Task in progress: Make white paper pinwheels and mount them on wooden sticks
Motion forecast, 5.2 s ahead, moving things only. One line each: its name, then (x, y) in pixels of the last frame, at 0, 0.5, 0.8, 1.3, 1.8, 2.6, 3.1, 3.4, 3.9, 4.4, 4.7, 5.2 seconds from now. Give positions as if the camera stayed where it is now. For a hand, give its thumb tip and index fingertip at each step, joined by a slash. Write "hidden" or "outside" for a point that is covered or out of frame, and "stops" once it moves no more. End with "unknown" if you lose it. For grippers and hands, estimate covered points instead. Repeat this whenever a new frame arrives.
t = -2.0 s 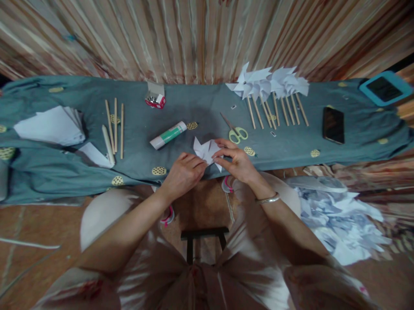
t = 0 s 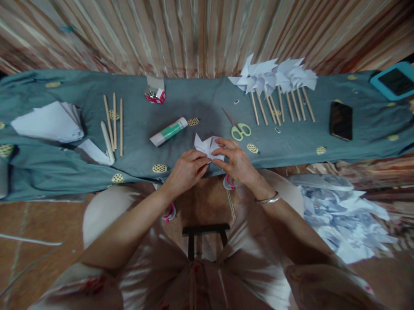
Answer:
left hand: (208, 165)/(211, 162) (208, 165)/(211, 162) (208, 165)/(211, 162) (207, 166)/(210, 163) (207, 165)/(210, 162) (207, 165)/(210, 162) (207, 165)/(210, 162) (203, 162)/(208, 160) (198, 156)/(203, 153) (210, 166)/(210, 164) (209, 165)/(208, 165) (207, 165)/(207, 167)
right hand: (213, 160)/(210, 157) (213, 160)/(207, 155) (214, 161)/(206, 155) (211, 161)/(203, 158) (218, 161)/(207, 152) (218, 159)/(207, 150) (223, 149)/(216, 137) (223, 146)/(219, 136) (224, 148)/(220, 138) (223, 151)/(218, 143) (225, 151)/(220, 144) (225, 151)/(220, 147)

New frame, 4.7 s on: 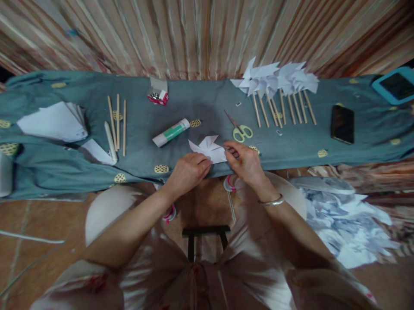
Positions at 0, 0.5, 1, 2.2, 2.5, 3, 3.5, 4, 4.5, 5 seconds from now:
right hand: (227, 152)/(222, 145) (226, 153)/(222, 148) (233, 156)/(221, 158) (216, 160)/(215, 159) (215, 159)/(214, 159) (213, 157)/(213, 159) (211, 156)/(212, 158) (216, 164)/(212, 159) stops

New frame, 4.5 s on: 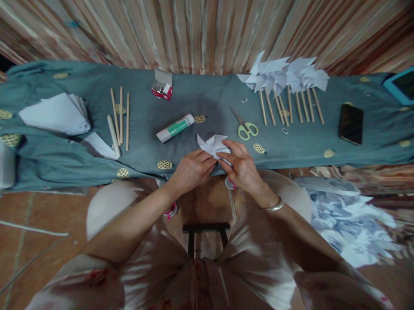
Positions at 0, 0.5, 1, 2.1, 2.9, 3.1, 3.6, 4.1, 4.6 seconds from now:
white paper pinwheel: (213, 148) (213, 147) (213, 147) (211, 144) (208, 133) (207, 133) (207, 133) (207, 133) (211, 138)
left hand: (215, 164)/(216, 164) (214, 164)/(216, 163) (214, 162)/(217, 161) (211, 149)/(209, 145) (208, 137)/(206, 135) (207, 136)/(206, 133) (209, 133)/(210, 137) (207, 132)/(207, 133) (213, 138)/(211, 139)
right hand: (219, 160)/(214, 156) (220, 161)/(215, 157) (218, 160)/(214, 158) (216, 163)/(210, 153) (210, 143)/(207, 141) (211, 142)/(209, 140) (212, 142)/(210, 142) (216, 135)/(222, 124) (211, 138)/(216, 143)

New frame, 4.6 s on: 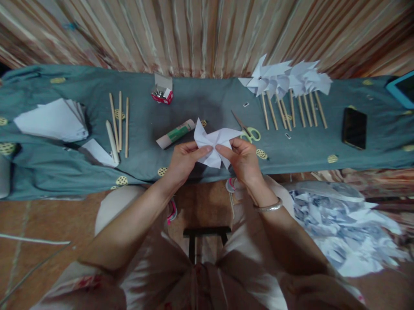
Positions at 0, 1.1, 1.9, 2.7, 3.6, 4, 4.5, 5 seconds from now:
white paper pinwheel: (214, 146) (214, 149) (208, 142) (209, 143) (210, 142) (211, 141) (211, 141) (206, 138)
left hand: (216, 147)/(214, 147) (218, 151)/(214, 149) (210, 143)/(208, 143) (212, 145)/(209, 146) (214, 146)/(211, 143) (214, 146)/(211, 143) (214, 145)/(211, 143) (210, 140)/(208, 139)
right hand: (214, 146)/(218, 150) (210, 147)/(214, 152) (229, 143)/(229, 142) (216, 153)/(214, 153) (219, 149)/(218, 152) (219, 150)/(218, 153) (218, 149)/(217, 152) (220, 148)/(218, 148)

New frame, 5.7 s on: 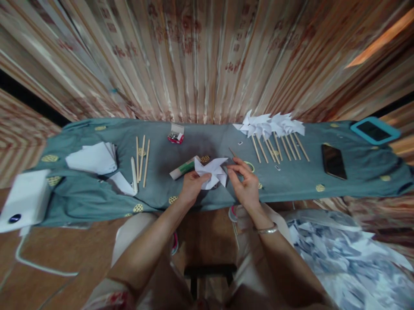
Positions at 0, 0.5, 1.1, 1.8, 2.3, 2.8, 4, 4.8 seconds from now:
white paper pinwheel: (212, 171) (211, 173) (204, 171) (184, 166) (162, 158) (153, 155) stops
left hand: (214, 174)/(211, 175) (214, 175)/(211, 175) (206, 174)/(204, 174) (186, 168)/(185, 167) (163, 161)/(162, 162) (155, 158)/(155, 158) stops
right hand: (229, 170)/(226, 169) (225, 168)/(221, 167) (205, 174)/(211, 163) (209, 163)/(208, 161) (182, 140)/(176, 140) (173, 140)/(176, 142) (171, 138)/(175, 140) (172, 134)/(174, 136)

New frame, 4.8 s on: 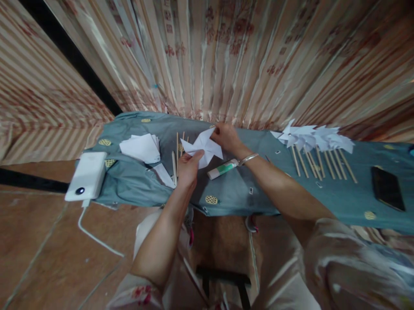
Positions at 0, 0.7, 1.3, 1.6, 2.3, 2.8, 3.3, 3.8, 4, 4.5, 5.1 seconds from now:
white paper pinwheel: (203, 149) (221, 155) (230, 157) (234, 162) (235, 163) (251, 171) (258, 175) stops
left hand: (206, 151)/(203, 152) (224, 157)/(218, 157) (233, 160)/(229, 159) (237, 165)/(233, 165) (238, 165)/(234, 166) (259, 174)/(249, 172) (266, 181)/(256, 179) stops
right hand: (213, 132)/(214, 135) (248, 179)/(245, 180) (247, 177)/(245, 179) (245, 183)/(243, 183) (251, 183)/(249, 186) (264, 183)/(263, 182) stops

